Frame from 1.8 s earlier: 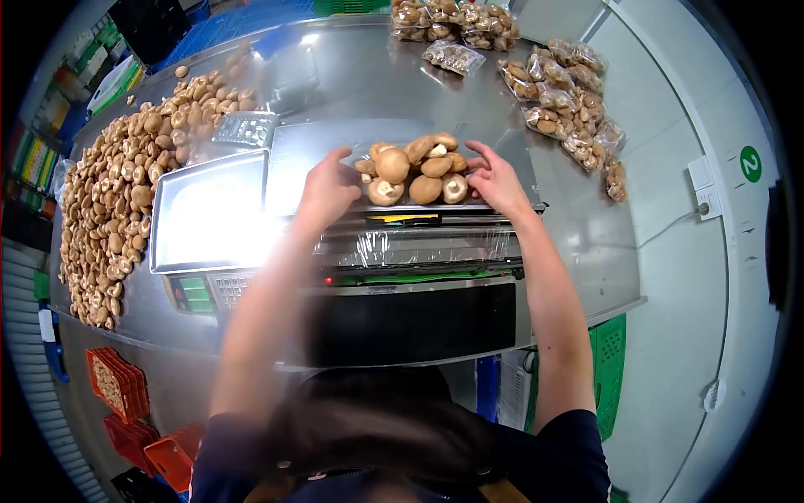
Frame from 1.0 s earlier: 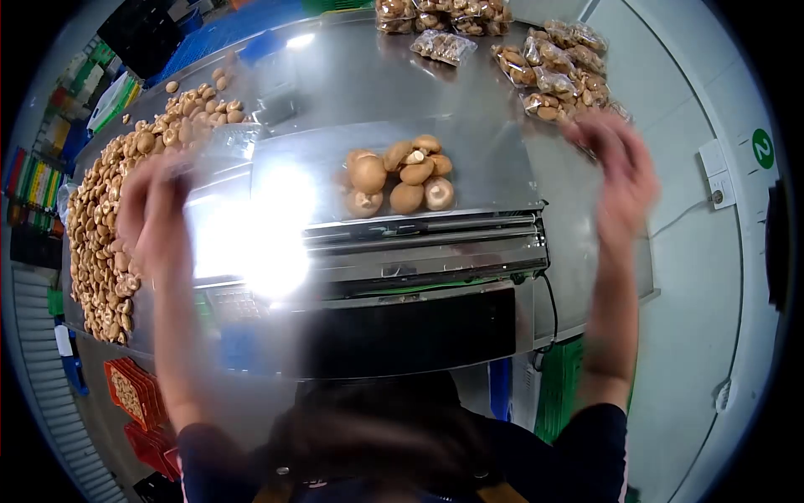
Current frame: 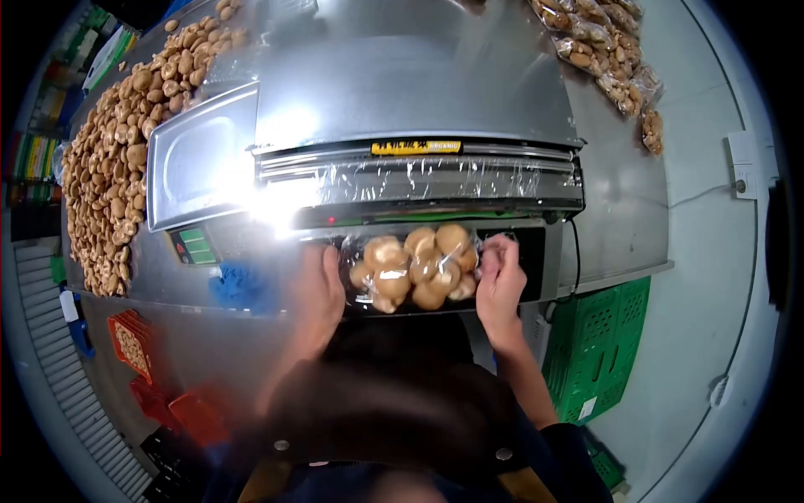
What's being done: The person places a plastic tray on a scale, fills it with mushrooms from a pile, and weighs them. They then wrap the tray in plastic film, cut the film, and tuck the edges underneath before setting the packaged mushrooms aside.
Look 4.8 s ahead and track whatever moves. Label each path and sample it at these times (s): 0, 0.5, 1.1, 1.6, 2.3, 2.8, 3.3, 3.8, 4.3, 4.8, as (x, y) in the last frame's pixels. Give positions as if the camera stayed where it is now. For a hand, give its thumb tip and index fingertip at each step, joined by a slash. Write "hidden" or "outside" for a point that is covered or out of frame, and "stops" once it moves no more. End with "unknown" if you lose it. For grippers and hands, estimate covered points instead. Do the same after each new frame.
clear plastic tray of mushrooms: (412, 268) (404, 273) (381, 340) (371, 437) (401, 226) hidden hidden hidden hidden hidden
clear plastic tray of mushrooms: hidden hidden hidden hidden hidden hidden hidden (223, 75) (215, 77) (194, 83)
sheet of clear plastic film: (412, 265) (407, 265) (386, 336) (380, 427) (419, 223) hidden hidden hidden hidden hidden
left hand: (323, 249)/(326, 253) (306, 249)/(318, 264) (336, 335)/(327, 334) (398, 393)/(415, 369) (332, 310)/(352, 306) (149, 277)/(146, 269) (155, 170)/(147, 138) (127, 223)/(129, 206) (129, 229)/(118, 209) (132, 248)/(123, 231)
right hand: (486, 251)/(490, 243) (498, 248)/(493, 263) (425, 326)/(432, 330) (357, 392)/(347, 384) (500, 165)/(471, 175) (229, 128)/(242, 160) (144, 130)/(146, 118) (232, 90)/(237, 47) (231, 91)/(231, 49) (209, 87)/(203, 44)

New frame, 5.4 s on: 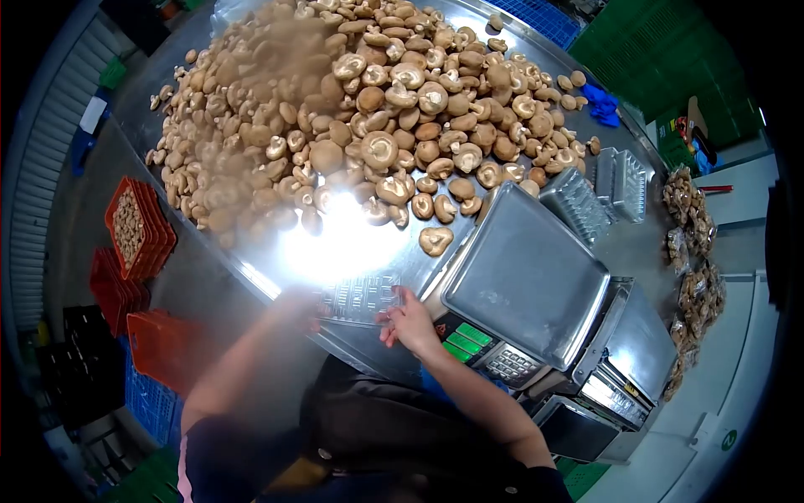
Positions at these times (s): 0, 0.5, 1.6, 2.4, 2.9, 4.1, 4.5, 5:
clear plastic tray of mushrooms: (362, 299) (384, 181) (532, 302) (541, 313) (541, 313) (541, 313) (569, 328) (650, 371)
brown mushroom: hidden hidden hidden (571, 311) (551, 308) (546, 304) (571, 322) (660, 369)
large brown mushroom: hidden hidden hidden (414, 249) (508, 309) (505, 292) (539, 323) (646, 368)
left hand: (319, 293)/(321, 300) (360, 185)/(361, 185) (483, 288)/(480, 266) (420, 268)/(419, 249) (491, 299)/(507, 284) (495, 276)/(475, 240) (531, 321)/(517, 272) (651, 372)/(647, 338)
right hand: (390, 304)/(390, 290) (425, 186)/(421, 181) (549, 328)/(564, 313) (556, 322)/(590, 295) (556, 320)/(575, 296) (580, 330)/(595, 316) (594, 336)/(611, 311) (670, 372)/(671, 360)

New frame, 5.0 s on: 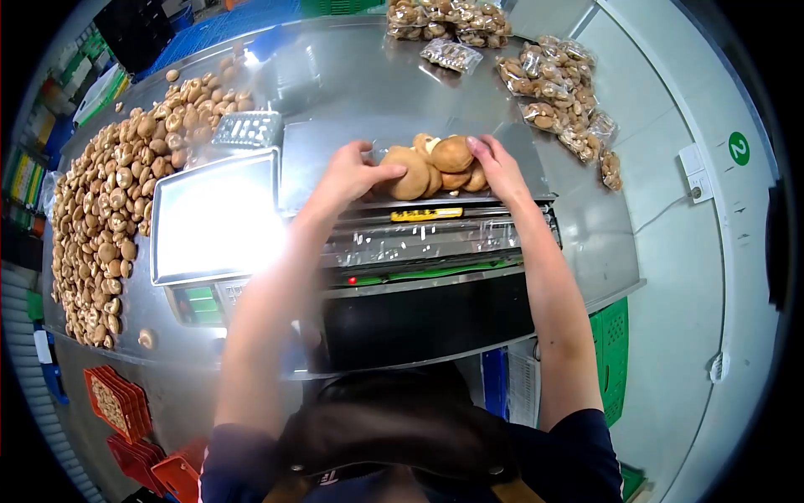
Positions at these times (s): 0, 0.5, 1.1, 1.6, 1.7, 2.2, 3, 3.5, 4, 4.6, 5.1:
clear plastic tray of mushrooms: (430, 170) (437, 167) (434, 167) (441, 316) (434, 324) (430, 327) (409, 401) (415, 447) (508, 140) hidden hidden
large brown mushroom: (403, 172) (407, 172) (395, 178) (413, 335) (408, 344) (404, 345) hidden hidden hidden hidden hidden
sheet of clear plastic film: (421, 241) (437, 241) (424, 166) (436, 312) (429, 323) (424, 325) (408, 399) (414, 442) (512, 140) hidden hidden
left hand: (398, 170)/(366, 148) (348, 248)/(373, 233) (374, 150)/(359, 133) (371, 303)/(360, 306) (359, 300)/(351, 308) (312, 306)/(329, 320) (391, 390)/(392, 379) (434, 419)/(445, 403) (179, 340)/(174, 327) (124, 304)/(112, 290) (124, 285)/(107, 277)
right hand: (470, 142)/(487, 133) (518, 227)/(503, 218) (475, 142)/(482, 137) (496, 300)/(496, 296) (494, 297)/(497, 288) (509, 301)/(504, 305) (392, 387)/(383, 394) (440, 376)/(417, 359) (559, 201)/(533, 181) (218, 151)/(225, 123) (232, 154)/(235, 114)

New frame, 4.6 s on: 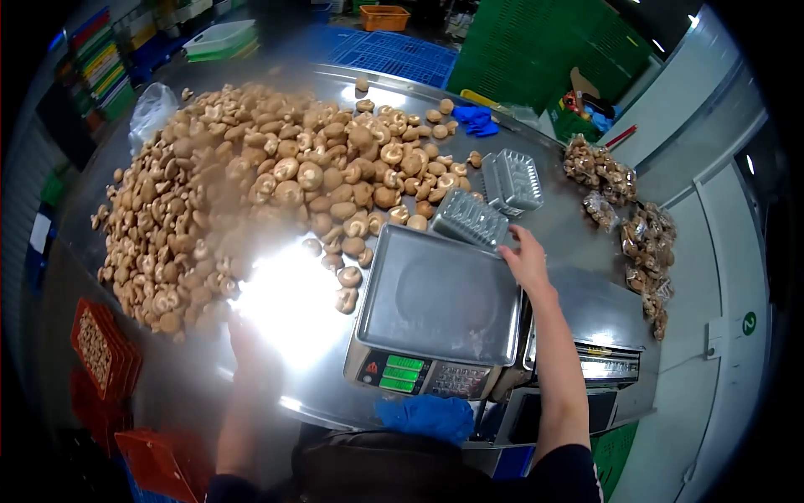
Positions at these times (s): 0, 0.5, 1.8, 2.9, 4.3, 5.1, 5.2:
clear plastic tray of mushrooms: (472, 220) (459, 214) (251, 245) (405, 302) (451, 317) (524, 332) (576, 333)
round brown mushroom: hidden hidden hidden (449, 286) (486, 313) (565, 328) (606, 330)
left hand: (265, 330)/(257, 309) (266, 304)/(241, 282) (232, 273)/(231, 268) (363, 327)/(361, 298) (437, 316)/(416, 268) (475, 356)/(472, 309) (542, 355)/(544, 315)
right hand: (501, 250)/(512, 227) (476, 243)/(489, 205) (282, 244)/(283, 252) (457, 301)/(459, 289) (478, 311)/(495, 287) (543, 335)/(556, 305) (587, 334)/(594, 310)

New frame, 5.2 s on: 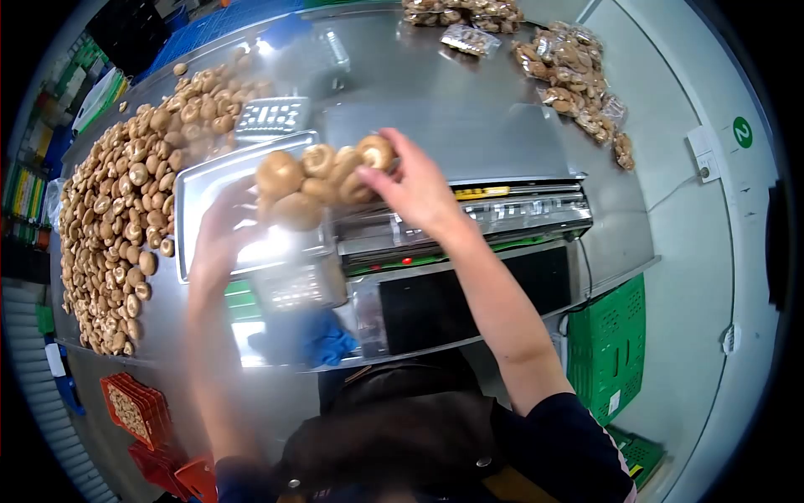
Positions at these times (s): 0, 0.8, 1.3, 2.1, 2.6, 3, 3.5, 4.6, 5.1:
clear plastic tray of mushrooms: (322, 180) (499, 144) (499, 144) (525, 251) (486, 322) (483, 321) (507, 310) (517, 303) (509, 306)
round brown mushroom: (374, 152) (529, 133) (529, 133) (570, 224) (545, 218) (545, 218) (545, 218) (517, 319) (517, 317)
sheet of clear plastic film: hidden (500, 217) (548, 134) (526, 243) (485, 318) (486, 316) (513, 309) (516, 307) (509, 308)
left hand: (265, 230)/(259, 179) (394, 221)/(432, 185) (368, 49)/(382, 43) (436, 235)/(437, 243) (428, 308)/(425, 324) (417, 312)/(418, 324) (514, 296)/(533, 271) (533, 298)/(538, 291) (531, 300)/(533, 295)
right hand: (359, 173)/(387, 136) (573, 206)/(559, 188) (631, 108)/(620, 93) (596, 256)/(570, 266) (536, 286)/(528, 300) (538, 307)/(535, 309) (550, 303)/(550, 296) (531, 309)/(520, 291) (534, 322)/(526, 306)

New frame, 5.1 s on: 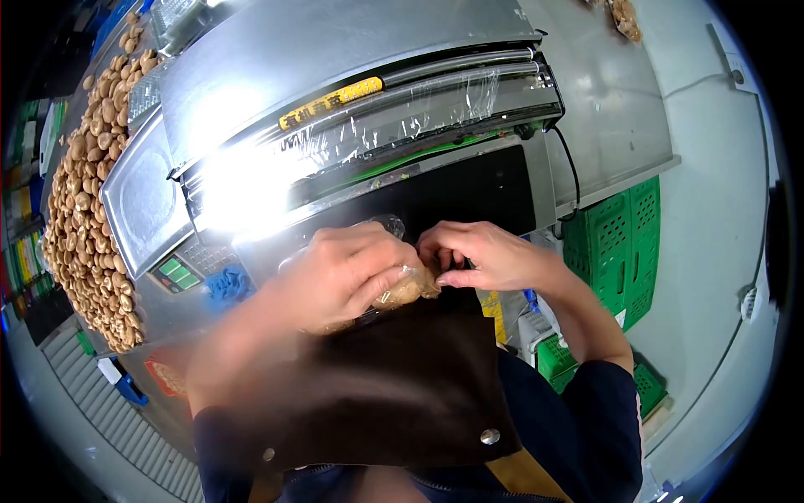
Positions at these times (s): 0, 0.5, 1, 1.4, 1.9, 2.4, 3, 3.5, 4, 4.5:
clear plastic tray of mushrooms: (371, 279) (371, 276) (375, 279) (366, 276) (366, 276) (367, 274) (368, 273) (369, 274) (360, 280) (340, 290)
sheet of clear plastic film: (383, 274) (384, 271) (387, 274) (378, 270) (378, 269) (376, 269) (380, 268) (381, 268) (374, 274) (353, 283)
left hand: (407, 270)/(408, 263) (396, 260)/(397, 253) (399, 253)/(401, 246) (415, 252)/(408, 246) (410, 244)/(405, 245) (392, 239)/(399, 236) (409, 240)/(411, 238) (420, 251)/(421, 246) (413, 248)/(414, 200) (392, 260)/(396, 185)
right hand: (445, 281)/(432, 256) (421, 279)/(412, 253) (431, 300)/(417, 256) (425, 299)/(414, 264) (409, 293)/(414, 253) (422, 294)/(413, 257) (418, 289)/(418, 251) (442, 295)/(441, 284) (421, 264)/(417, 268) (479, 190)/(462, 213)

